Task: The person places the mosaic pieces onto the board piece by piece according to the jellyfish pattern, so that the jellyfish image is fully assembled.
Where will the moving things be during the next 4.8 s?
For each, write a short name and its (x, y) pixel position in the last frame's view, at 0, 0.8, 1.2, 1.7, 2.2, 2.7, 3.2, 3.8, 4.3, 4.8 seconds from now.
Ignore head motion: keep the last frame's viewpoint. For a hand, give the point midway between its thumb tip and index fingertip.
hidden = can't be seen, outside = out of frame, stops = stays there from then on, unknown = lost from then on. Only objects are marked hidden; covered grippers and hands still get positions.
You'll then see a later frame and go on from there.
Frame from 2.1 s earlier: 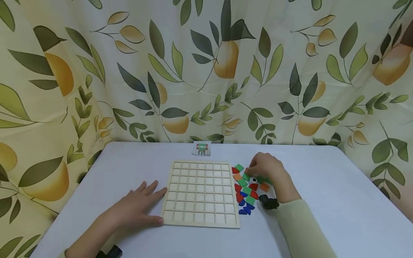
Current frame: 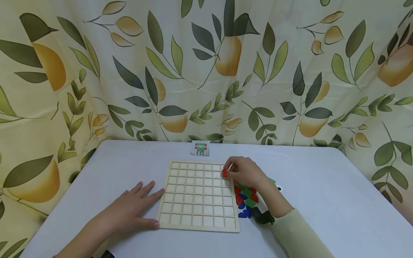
red quarter-circle mosaic piece: (225, 173) (219, 174) stops
right hand: (233, 172) (229, 176) (229, 179) (228, 180) (242, 165) (247, 166) (244, 172) (247, 173) (248, 171) (243, 168)

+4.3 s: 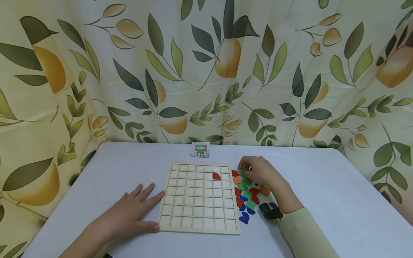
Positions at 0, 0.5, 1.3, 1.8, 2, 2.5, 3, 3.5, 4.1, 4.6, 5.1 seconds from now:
green square mosaic piece: (241, 172) (235, 171) (224, 174) (213, 171) (209, 173) stops
right hand: (248, 172) (243, 169) (232, 172) (220, 171) (217, 172) (215, 174) (219, 170) (246, 166) (253, 179) (254, 181) (254, 178)

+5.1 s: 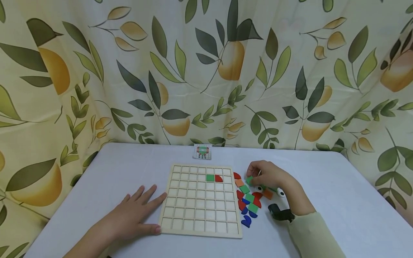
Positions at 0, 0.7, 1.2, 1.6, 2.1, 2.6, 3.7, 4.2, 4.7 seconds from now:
green square mosaic piece: (249, 181) (242, 174) (233, 176) (225, 177) (208, 175) (201, 176) stops
right hand: (256, 181) (250, 172) (241, 173) (234, 174) (216, 173) (210, 174) (240, 169) (260, 174) (267, 183)

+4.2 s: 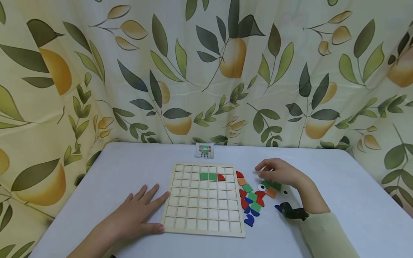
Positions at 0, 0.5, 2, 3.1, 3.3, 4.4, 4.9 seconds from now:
green square mosaic piece: (266, 184) (266, 184) (253, 172) (234, 176) (234, 176) (220, 179) (201, 174)
right hand: (263, 173) (270, 182) (259, 170) (242, 174) (240, 174) (227, 178) (209, 171)

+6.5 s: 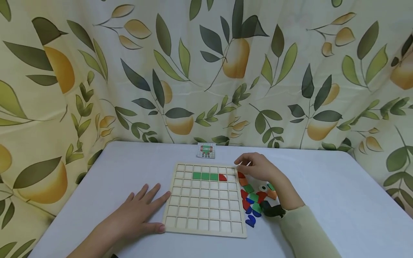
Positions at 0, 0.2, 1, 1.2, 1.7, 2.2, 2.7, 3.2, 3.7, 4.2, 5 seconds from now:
red quarter-circle mosaic piece: (241, 176) (241, 175) (236, 173) (233, 174) (228, 176) (221, 176) (200, 174) (187, 174) stops
right hand: (243, 167) (246, 172) (243, 172) (241, 171) (235, 172) (229, 173) (207, 171) (195, 171) (194, 175) (200, 169) (263, 175)

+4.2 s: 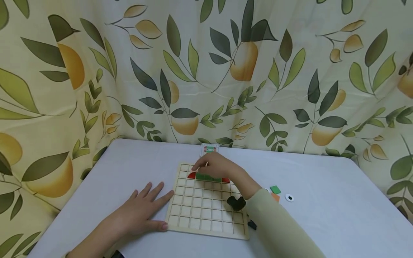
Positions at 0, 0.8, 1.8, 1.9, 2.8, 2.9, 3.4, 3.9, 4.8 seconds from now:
orange square mosaic piece: (247, 185) (247, 185) (247, 186) (247, 186) (232, 184) (231, 186) (227, 187) stops
right hand: (204, 169) (266, 178) (255, 186) (254, 187) (240, 183) (239, 186) (236, 189) (239, 189) (243, 184)

